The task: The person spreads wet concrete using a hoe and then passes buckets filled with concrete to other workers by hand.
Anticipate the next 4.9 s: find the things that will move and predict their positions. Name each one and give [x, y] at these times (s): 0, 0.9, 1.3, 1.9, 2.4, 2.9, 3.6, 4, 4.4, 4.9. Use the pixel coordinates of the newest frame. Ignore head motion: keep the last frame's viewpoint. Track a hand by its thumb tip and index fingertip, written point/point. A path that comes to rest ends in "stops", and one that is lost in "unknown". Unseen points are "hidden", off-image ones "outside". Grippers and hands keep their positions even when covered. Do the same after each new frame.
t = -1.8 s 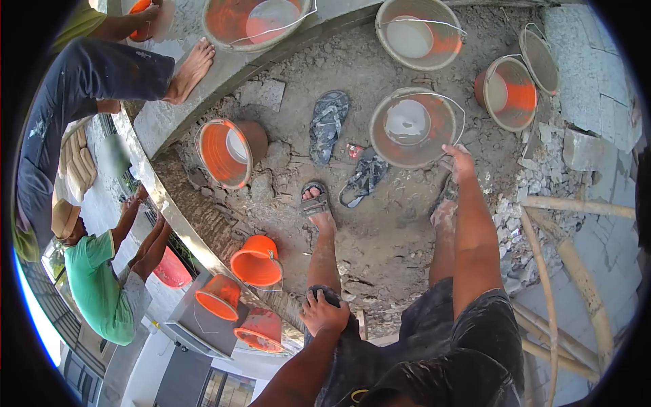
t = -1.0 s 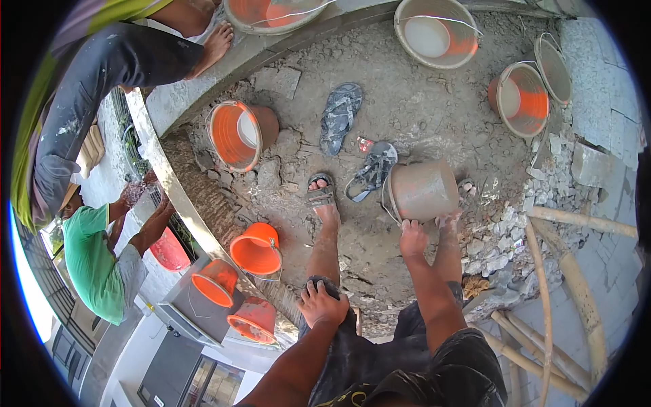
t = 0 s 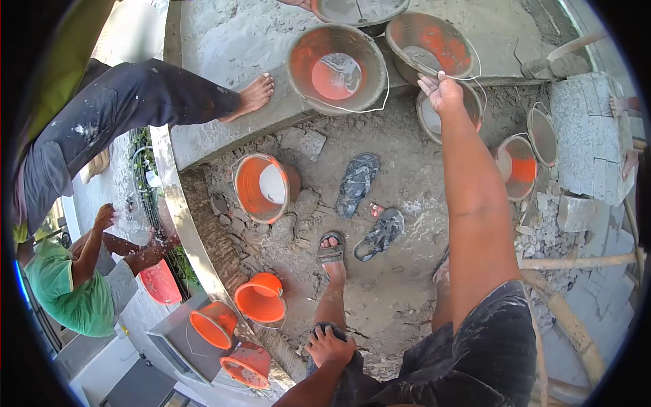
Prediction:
cement-stained orange bucket: [428, 49] [536, 75] [536, 75] [480, 57] [531, 39] outside outside stops
cement-stained orange bucket: [448, 112] [448, 112] [448, 112] [448, 112] [448, 112] [448, 112] [450, 114] [491, 102] [557, 68] [450, 8]
orange-rimmed bucket: [356, 8] [356, 8] [356, 8] [380, 61] [392, 63] [390, 56] [382, 65] [377, 67] [383, 65] [386, 62]
left hand: [349, 339]/[326, 328] [390, 305]/[364, 294] [476, 224]/[440, 202] [455, 35]/[426, 17] [460, 47]/[443, 36] [450, 19]/[437, 22] outside/[402, 2] outside/[404, 3] outside/[399, 0] outside
right hand: [443, 69]/[437, 70] [518, 331]/[515, 333] [559, 265]/[556, 269] [504, 102]/[498, 115] [558, 74]/[554, 83] outside [473, 122]/[473, 129] [511, 102]/[514, 103] [561, 84]/[560, 79] outside

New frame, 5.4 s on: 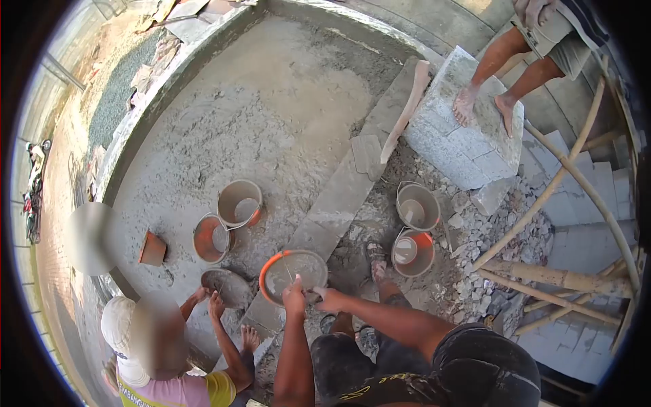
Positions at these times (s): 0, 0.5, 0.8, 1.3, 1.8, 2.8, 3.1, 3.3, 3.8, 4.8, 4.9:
bucket with bright orange patch: [413, 252] [413, 252] [413, 252] [413, 252] [410, 256] [511, 215] [515, 210] [469, 220] [369, 212] [273, 178] [242, 177]
grey cement-coated bucket: [417, 207] [417, 207] [417, 207] [417, 207] [417, 205] [422, 175] [414, 175] [378, 191] [271, 216] [133, 234] [133, 234]
orange-rimmed bucket: [293, 278] [442, 209] [533, 135] hidden hidden hidden hidden hidden hidden hidden hidden
left hand: [297, 278]/[301, 289] [469, 228]/[451, 199] [369, 279]/[367, 256] [350, 290]/[349, 289] [407, 214]/[395, 219] [408, 204]/[408, 203] [407, 206]/[405, 204] [395, 227]/[390, 223] [307, 227]/[302, 225] [243, 223]/[245, 225] [268, 240]/[269, 241]
right hand: [315, 306]/[309, 290] [466, 206]/[455, 231] [602, 117]/[599, 129] [531, 163]/[541, 163] [427, 263]/[429, 261] [522, 239]/[525, 240] [528, 233]/[534, 230] [485, 240]/[484, 240] [382, 223]/[382, 222] [290, 188]/[294, 188] [261, 187]/[264, 187]

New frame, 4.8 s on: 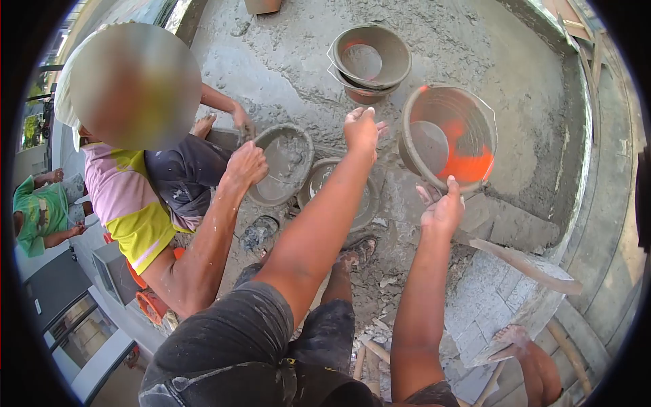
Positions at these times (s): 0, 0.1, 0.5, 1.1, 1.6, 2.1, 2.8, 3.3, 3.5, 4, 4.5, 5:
cement-stained orange bucket: [279, 163] [279, 163] [279, 163] [279, 163] [279, 163] [284, 168] [325, 231] outside outside hidden hidden hidden
bucket with bright orange patch: [448, 137] [438, 92] [333, 123] stops
grey-rimmed cement bucket: [334, 191] [334, 191] [334, 191] [373, 245] outside hidden hidden hidden hidden hidden hidden hidden
left hand: [374, 110]/[368, 111] [365, 161]/[362, 158] [296, 235]/[281, 228] [264, 246]/[257, 226] [234, 250]/[237, 241] [263, 160]/[262, 162] [307, 278]/[320, 283] unknown
right hand: [451, 177]/[447, 175] [443, 132]/[438, 132] [348, 132]/[365, 136] [397, 287]/[392, 283] unknown

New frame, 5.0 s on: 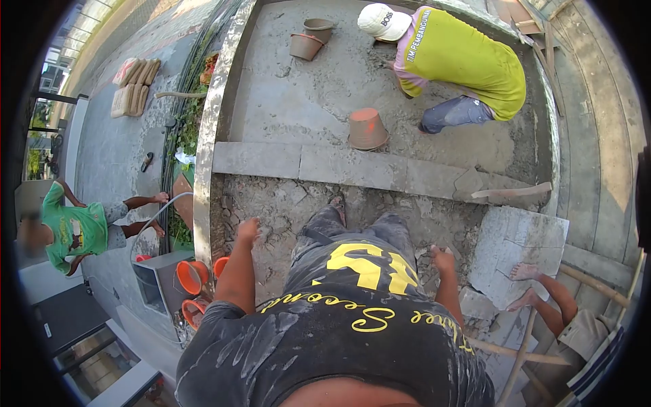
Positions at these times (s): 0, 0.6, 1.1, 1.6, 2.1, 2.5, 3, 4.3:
cement-stained orange bucket: [388, 90] [388, 90] [421, 155] [420, 186] [456, 220] [560, 296] hidden hidden
bucket with bright orange patch: [367, 129] [367, 129] [367, 129] [367, 129] [367, 129] hidden hidden [421, 189]
left hand: [258, 219]/[255, 221] [299, 248]/[289, 247] [284, 269]/[282, 268] [254, 258]/[249, 257] [283, 229]/[280, 230] [298, 202]/[295, 202] [307, 214]/[298, 213] [240, 280]/[239, 278]
right hand: [432, 246]/[435, 250] [448, 222]/[451, 224] [431, 156]/[434, 164] [435, 167]/[428, 170] [508, 218]/[496, 223] [596, 324]/[589, 324] [590, 343]/[581, 367] [443, 182]/[441, 189]

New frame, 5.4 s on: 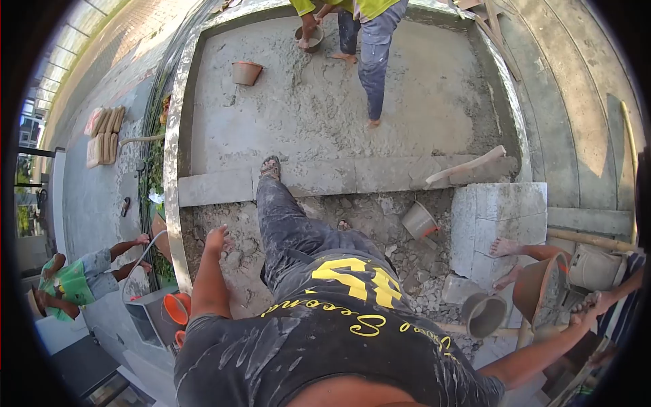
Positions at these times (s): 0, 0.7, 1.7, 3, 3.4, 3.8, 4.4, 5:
grey cement-coated bucket: [309, 38] [309, 38] [309, 38] [564, 320] hidden hidden hidden hidden
grey bucket with orange rim patch: [419, 221] [419, 221] [419, 221] [419, 221] [419, 221] [420, 223] [388, 222] [296, 182]
grey cement-coated bucket: [484, 313] [484, 313] [484, 313] [484, 313] [484, 313] [484, 313] [443, 239] hidden
left hand: [224, 226]/[224, 227] [231, 202]/[221, 203] [247, 173]/[236, 167] [255, 180]/[242, 180] [335, 190]/[328, 184] [435, 207]/[423, 210] [380, 226]/[378, 220] [275, 201]/[276, 194]
right hand: [613, 302]/[605, 301] [555, 328]/[554, 349] [309, 147]/[320, 151] unknown

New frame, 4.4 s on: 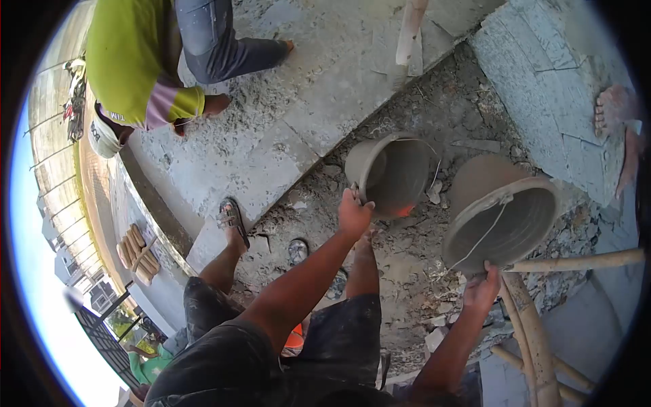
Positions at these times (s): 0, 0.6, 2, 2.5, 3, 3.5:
grey bucket with orange rim patch: [390, 175] [203, 240] [94, 173] [94, 173] hidden hidden
grey cement-coated bucket: [498, 214] hidden [488, 132] [488, 132] [460, 114] [439, 185]
left hand: [370, 204]/[359, 196] [202, 279]/[199, 268] [139, 296]/[144, 272] [155, 328]/[164, 320] [200, 340]/[205, 339] [182, 305]/[182, 305]
right hand: [486, 262]/[489, 251] [255, 234]/[279, 233] unknown

